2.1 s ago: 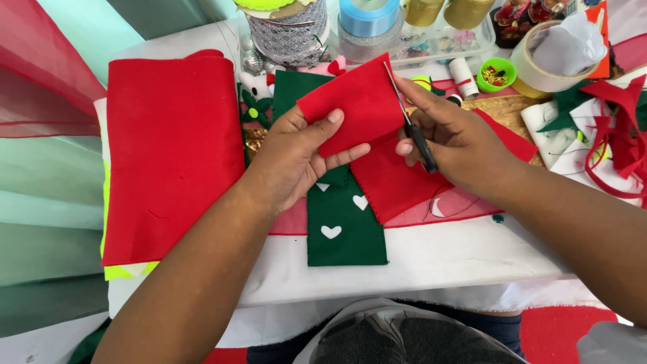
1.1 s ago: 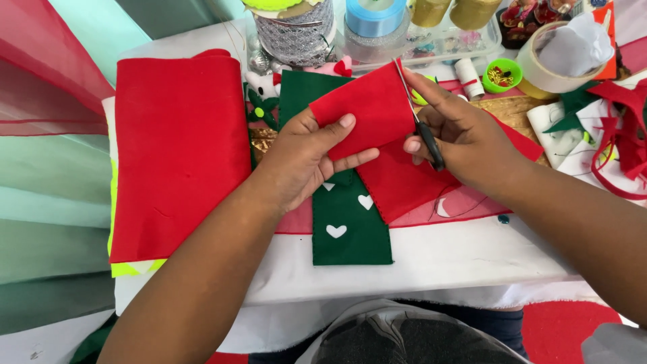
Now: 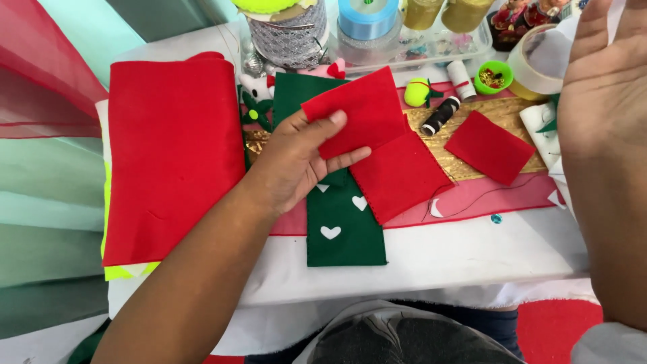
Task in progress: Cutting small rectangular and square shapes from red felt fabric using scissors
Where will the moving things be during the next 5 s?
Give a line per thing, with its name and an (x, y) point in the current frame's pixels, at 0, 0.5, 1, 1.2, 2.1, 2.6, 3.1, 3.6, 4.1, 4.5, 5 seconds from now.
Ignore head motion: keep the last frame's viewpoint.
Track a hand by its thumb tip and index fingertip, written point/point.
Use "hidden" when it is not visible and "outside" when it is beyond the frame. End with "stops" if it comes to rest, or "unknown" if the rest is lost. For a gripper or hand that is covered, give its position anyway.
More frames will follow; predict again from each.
black-handled scissors: hidden (435, 119) (458, 83) (438, 100) (426, 127) (408, 137) (411, 138) (411, 135) (411, 136) (412, 133) (410, 129)
small red felt rectangle: (356, 111) (394, 183) (376, 149) (382, 162) (333, 97) (337, 89) (341, 87) (341, 85) (343, 90) (347, 96) (348, 94)
left hand: (343, 115)/(352, 106) (384, 188)/(396, 110) (364, 139)/(365, 89) (372, 146)/(378, 101) (326, 111)/(336, 83) (337, 115)/(334, 70) (339, 115)/(337, 72) (337, 114)/(336, 70) (340, 118)/(341, 74) stops

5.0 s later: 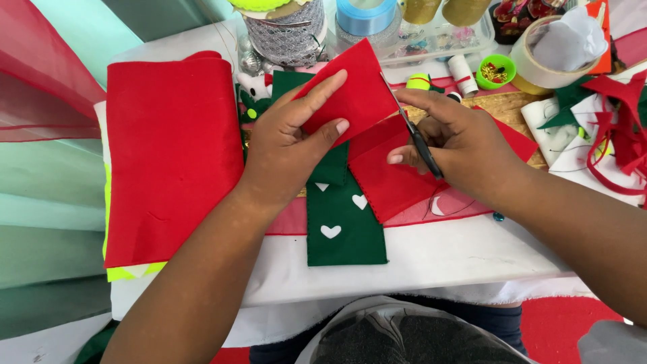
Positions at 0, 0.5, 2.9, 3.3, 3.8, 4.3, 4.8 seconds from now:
black-handled scissors: (410, 127) (414, 129) (573, 133) (425, 117) (431, 122) (435, 125) (398, 170)
small red felt rectangle: (347, 94) (360, 107) (383, 159) (376, 176) (376, 156) (368, 130) (327, 104)
left hand: (343, 120)/(342, 75) (355, 133)/(357, 88) (363, 161)/(364, 78) (370, 151)/(378, 95) (355, 129)/(358, 84) (385, 158)/(389, 111) (357, 123)/(332, 66)
right hand: (396, 162)/(393, 91) (394, 161)/(395, 80) (504, 153)/(521, 84) (407, 156)/(398, 131) (400, 154)/(404, 130) (402, 151)/(413, 124) (374, 201)/(385, 175)

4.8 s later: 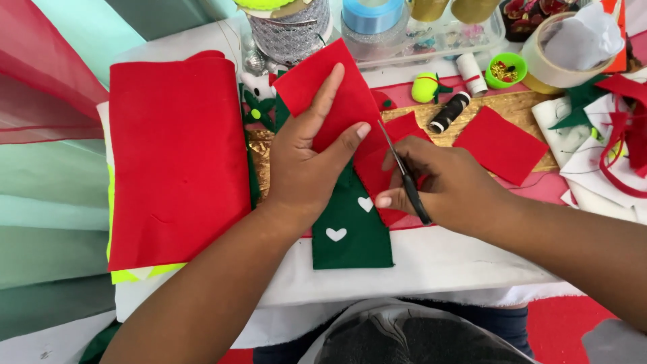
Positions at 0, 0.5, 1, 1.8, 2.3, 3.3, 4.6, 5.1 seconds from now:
black-handled scissors: (403, 172) (404, 162) (405, 162) (407, 155) (412, 152) (418, 146) (478, 100) (471, 96)
small red felt rectangle: (332, 105) (338, 107) (336, 106) (348, 113) (360, 123) (374, 132) (359, 124) (396, 165)
left hand: (362, 125)/(336, 66) (369, 131)/(352, 74) (369, 129)/(347, 71) (379, 138)/(355, 77) (390, 149)/(374, 90) (396, 160)/(386, 103) (370, 142)/(374, 94) (401, 173)/(385, 85)
right hand: (379, 203)/(390, 176) (383, 194)/(393, 172) (383, 193)/(388, 168) (385, 185)/(392, 126) (386, 180)/(396, 105) (390, 168)/(403, 92) (443, 112)/(450, 76) (435, 126)/(449, 90)

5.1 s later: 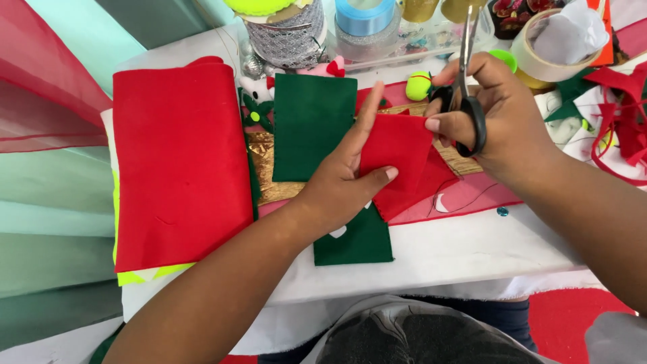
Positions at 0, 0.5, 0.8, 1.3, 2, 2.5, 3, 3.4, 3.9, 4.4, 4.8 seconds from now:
black-handled scissors: (462, 91) (470, 80) (436, 107) (444, 109) (440, 135) (438, 143) (439, 144) (436, 145) (436, 142) (435, 140) (430, 142)
small red felt rectangle: (392, 160) (399, 157) (365, 120) (370, 127) (381, 166) (372, 159) stops
left hand: (397, 167)/(379, 83) (403, 175)/(378, 94) (377, 140)/(375, 118) (375, 150)/(380, 132) (377, 142)/(386, 152) (367, 134)/(376, 143) (369, 136)/(378, 144) (368, 136)/(379, 145) (368, 134)/(378, 140) (367, 133)/(376, 143) (372, 139)/(382, 146)
right hand: (429, 121)/(441, 86) (432, 102)/(449, 83) (407, 142)/(416, 94) (418, 143)/(417, 110) (425, 174)/(419, 135) (437, 185)/(425, 133) (440, 185)/(426, 134) (438, 186)/(425, 138) (437, 179)/(424, 132) (438, 167)/(425, 129) (441, 171)/(409, 114)

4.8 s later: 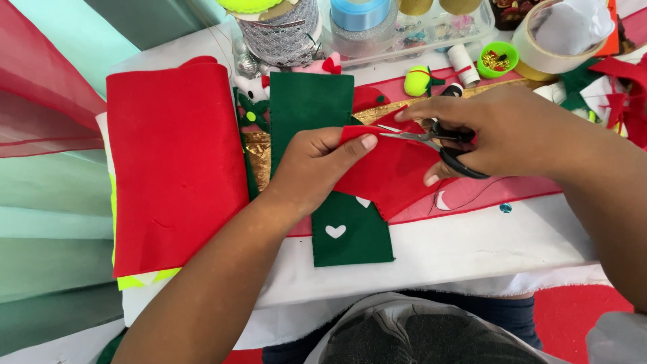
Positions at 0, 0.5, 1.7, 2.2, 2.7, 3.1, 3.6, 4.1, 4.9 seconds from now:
black-handled scissors: (431, 140) (430, 143) (423, 146) (425, 143) (437, 107) (468, 77) (501, 52) (491, 55) (446, 126)
small red felt rectangle: (371, 162) (373, 166) (380, 172) (381, 172) (379, 159) (411, 141) (440, 110) (431, 111) (411, 179)
plain green felt rectangle: (311, 123) (311, 123) (311, 123) (311, 123) (311, 123) (311, 123) (311, 123) (313, 131) (393, 154)
left hand: (370, 139)/(380, 146) (375, 145)/(383, 152) (383, 152)/(391, 158) (382, 152)/(392, 157) (371, 133)/(389, 150) (377, 148)/(386, 162) (365, 156)/(356, 141) (279, 134)/(261, 86) (378, 138)/(398, 124)
right hand: (442, 170)/(408, 112) (433, 176)/(392, 126) (431, 174)/(392, 127) (432, 167)/(392, 122) (417, 142)/(398, 92) (432, 113)/(442, 78) (454, 81)/(478, 51) (448, 78)/(469, 58) (421, 162)/(427, 134)

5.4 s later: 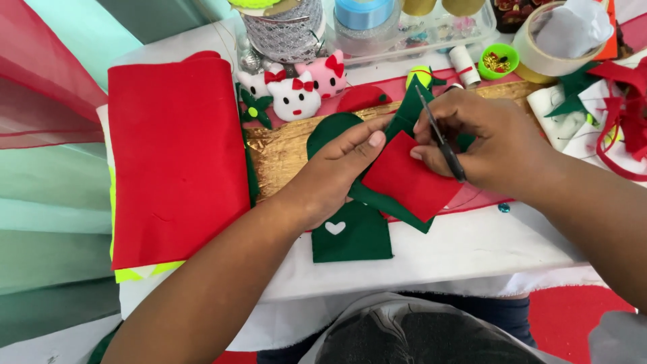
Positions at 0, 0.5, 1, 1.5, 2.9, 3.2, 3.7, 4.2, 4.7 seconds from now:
black-handled scissors: (439, 135) (488, 80) (457, 97) (474, 75) (445, 103) (450, 101) (449, 103) (460, 82) (460, 92)
small red felt rectangle: (411, 177) (381, 122) (382, 114) (393, 128) (391, 132) (392, 131) (389, 132) (380, 117) (385, 147)
plain green felt rectangle: (409, 150) (381, 88) (373, 89) (385, 97) (380, 96) (382, 96) (379, 98) (370, 87) (380, 112)
left hand: (378, 134)/(396, 118) (358, 120)/(345, 76) (368, 126)/(372, 102) (382, 140)/(388, 122) (376, 142)/(382, 109) (386, 158)/(385, 116) (382, 153)/(377, 118) (370, 143)/(374, 110) (376, 135)/(384, 117)
right hand: (417, 158)/(424, 128) (439, 102)/(464, 57) (421, 128)/(445, 89) (430, 105)/(450, 73) (420, 133)/(432, 97) (421, 132)/(442, 95) (417, 133)/(438, 99) (427, 121)/(432, 74) (424, 124)/(440, 76)

